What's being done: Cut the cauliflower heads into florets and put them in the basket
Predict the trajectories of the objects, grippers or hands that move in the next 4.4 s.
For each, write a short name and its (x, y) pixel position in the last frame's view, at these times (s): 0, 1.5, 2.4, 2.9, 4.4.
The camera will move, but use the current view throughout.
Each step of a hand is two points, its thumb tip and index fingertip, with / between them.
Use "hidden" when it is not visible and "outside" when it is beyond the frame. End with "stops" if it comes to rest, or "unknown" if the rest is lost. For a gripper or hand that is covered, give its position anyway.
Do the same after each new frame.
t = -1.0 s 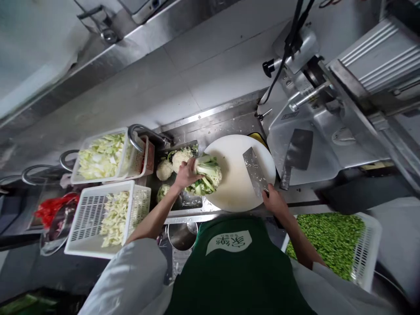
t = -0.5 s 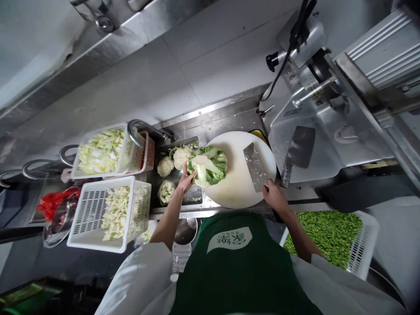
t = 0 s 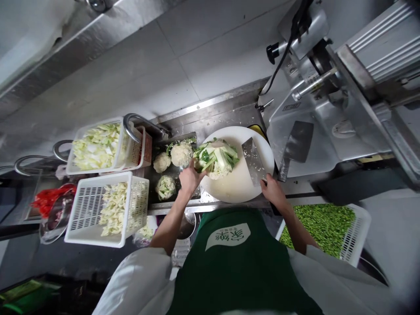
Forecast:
steel cleaver with black handle: (254, 162) (253, 135) (234, 146) (221, 137) (210, 140)
left hand: (208, 169)/(196, 159) (222, 153)/(216, 145) (209, 145)/(209, 149) (213, 146)/(209, 150) (214, 157)/(207, 151)
right hand: (262, 181)/(262, 181) (248, 163)/(247, 164) (240, 163)/(241, 166) (228, 154)/(228, 157) (218, 168)/(221, 170)

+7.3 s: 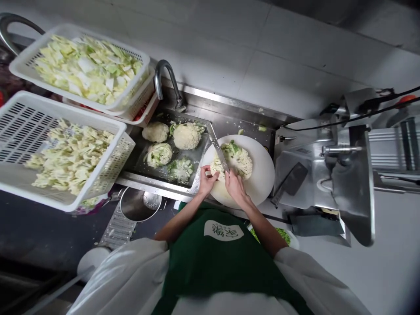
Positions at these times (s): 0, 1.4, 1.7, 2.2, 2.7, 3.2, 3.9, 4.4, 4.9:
steel cleaver with black handle: (219, 150) (277, 164) (256, 148) (249, 150) (259, 153) (259, 157) (254, 154) (269, 153) (253, 158)
left hand: (218, 171)/(210, 168) (214, 165)/(209, 161) (231, 168)/(219, 149) (233, 169)/(221, 150) (230, 165)/(220, 151) (225, 167)/(214, 161) (231, 157)/(225, 147) (222, 164)/(211, 157) (224, 165)/(212, 158)
right hand: (226, 172)/(226, 174) (263, 179)/(258, 179) (250, 169)/(247, 170) (245, 168)/(242, 171) (255, 169)/(252, 172) (249, 174)/(245, 175) (246, 170)/(243, 173) (253, 173)/(249, 173) (241, 173)/(238, 173)

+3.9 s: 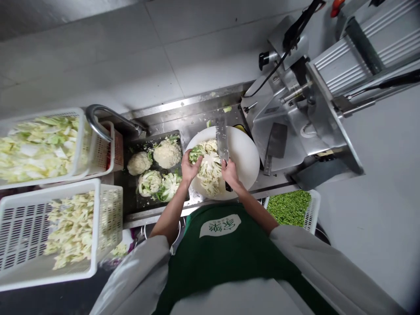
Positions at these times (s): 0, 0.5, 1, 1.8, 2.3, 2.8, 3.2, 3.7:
steel cleaver with black handle: (222, 143) (233, 135) (225, 146) (197, 152) (196, 162) (198, 154) (200, 152) (219, 141)
left hand: (201, 159)/(192, 152) (198, 169)/(187, 167) (199, 169)/(188, 167) (189, 168)/(187, 167) (191, 167)/(192, 167) (191, 174)/(191, 170) (195, 180)/(194, 177) unknown
right hand: (223, 161)/(223, 165) (228, 162)/(227, 162) (220, 167)/(220, 167) (209, 174)/(210, 176) (204, 173)/(206, 173) (209, 172)/(211, 173) (211, 170)/(213, 171) (223, 165)/(223, 164)

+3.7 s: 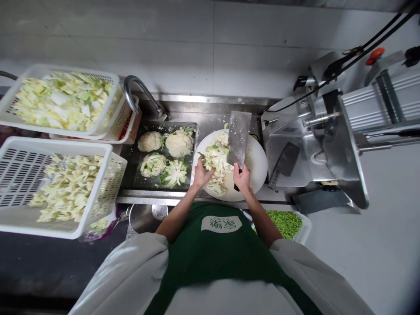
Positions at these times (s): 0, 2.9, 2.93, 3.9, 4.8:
steel cleaver with black handle: (238, 142) (254, 146) (252, 146) hidden (229, 143)

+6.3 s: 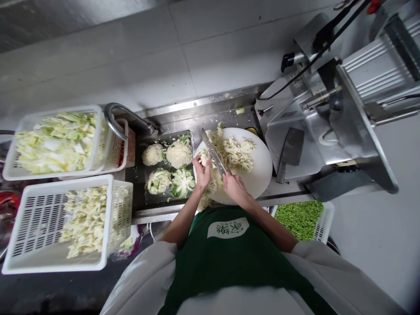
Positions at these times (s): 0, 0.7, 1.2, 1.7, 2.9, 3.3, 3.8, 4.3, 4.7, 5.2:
steel cleaver with black handle: (214, 154) (219, 144) (263, 160) (239, 199) (220, 187) (222, 185) (242, 187) (235, 190) (235, 192) (232, 185)
cauliflower chunk: (204, 157) (191, 168) (185, 146) (213, 132) stops
small cauliflower cluster: (214, 182) (214, 182) (214, 182) (214, 182) (205, 184) (203, 184) (217, 182) (219, 186) (220, 186) (217, 178)
left hand: (206, 159)/(201, 155) (179, 166)/(186, 162) (179, 145)/(181, 145) unknown
right hand: (224, 177)/(223, 176) (223, 162)/(223, 167) (264, 182)/(266, 189) (265, 213)/(267, 218) (241, 203)/(243, 202) (241, 202)/(244, 203) (260, 211)/(261, 214) (253, 215)/(255, 218) (250, 214)/(252, 217) (247, 204)/(250, 207)

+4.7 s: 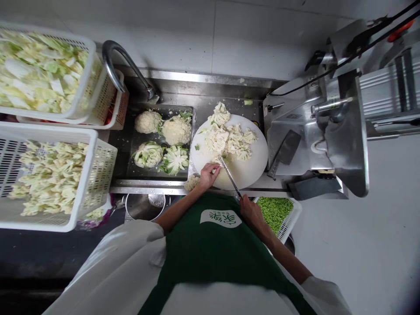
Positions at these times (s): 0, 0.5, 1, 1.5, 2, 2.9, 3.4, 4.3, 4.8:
steel cleaver with black handle: (230, 177) (228, 170) (222, 189) (227, 173) (223, 174) (222, 166) (219, 175) (250, 174) (255, 176)
cauliflower chunk: (192, 183) (192, 183) (194, 183) (197, 169) (207, 171) (207, 167) (201, 167) hidden hidden
left hand: (220, 167)/(220, 167) (213, 160)/(213, 160) (191, 174)/(186, 170) (199, 175)/(193, 166) (207, 174)/(205, 171) (208, 170)/(209, 167) (203, 169)/(205, 171) (222, 166)/(222, 163) (228, 164)/(231, 165)
right hand: (240, 199)/(241, 202) (239, 190)/(240, 193) (245, 204)/(247, 205) (240, 192)/(242, 195) (237, 197)/(237, 199) (234, 185)/(236, 189) (236, 194)/(238, 197) (260, 200)/(260, 203) (263, 201)/(261, 205)

